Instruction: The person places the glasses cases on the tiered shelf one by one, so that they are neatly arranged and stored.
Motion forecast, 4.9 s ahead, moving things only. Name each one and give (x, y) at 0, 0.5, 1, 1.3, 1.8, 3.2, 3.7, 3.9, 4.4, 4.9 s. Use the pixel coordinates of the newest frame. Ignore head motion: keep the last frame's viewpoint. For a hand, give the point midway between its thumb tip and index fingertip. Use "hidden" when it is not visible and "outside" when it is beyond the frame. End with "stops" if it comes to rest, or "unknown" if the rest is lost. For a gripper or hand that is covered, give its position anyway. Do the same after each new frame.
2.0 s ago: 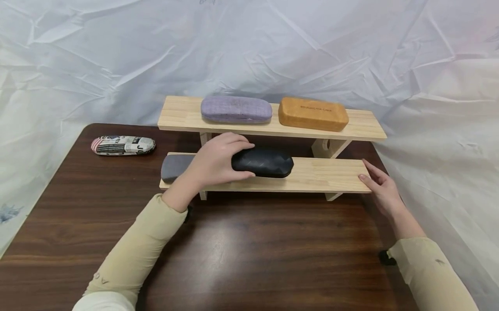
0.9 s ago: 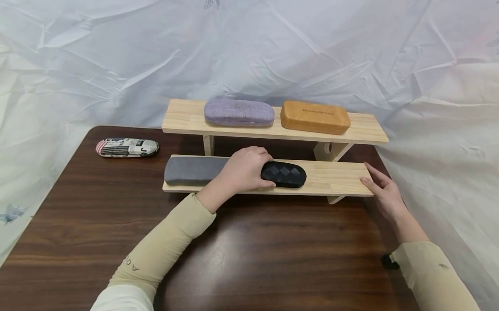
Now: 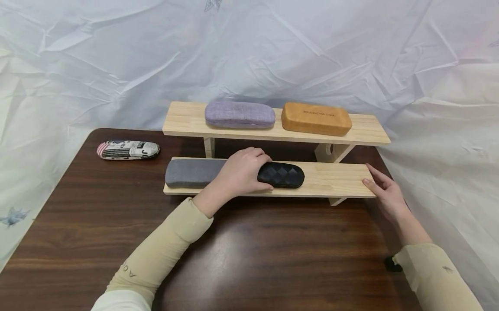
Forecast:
left hand: (273, 177) (269, 172) (236, 162) (207, 158) (168, 155) (129, 149) stops

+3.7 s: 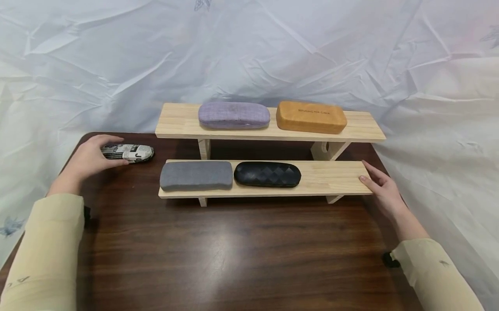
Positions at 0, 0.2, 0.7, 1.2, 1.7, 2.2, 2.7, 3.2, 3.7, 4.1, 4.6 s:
newspaper-print glasses case: (122, 153) (123, 153) (124, 153) (123, 154) (123, 156) (123, 157) (125, 162) (143, 166) (185, 172) (221, 174) (260, 178)
left hand: (122, 151) (122, 151) (122, 153) (121, 154) (123, 157) (120, 159) (120, 165) (139, 169) (182, 174) (220, 177) (261, 180)

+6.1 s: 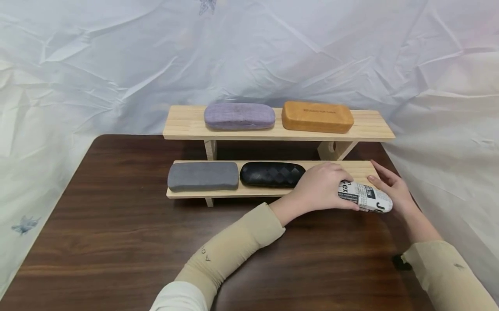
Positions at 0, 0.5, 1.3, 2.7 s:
newspaper-print glasses case: (359, 194) (353, 183) (344, 175) (341, 172)
left hand: (358, 196) (357, 186) (348, 175) (345, 175)

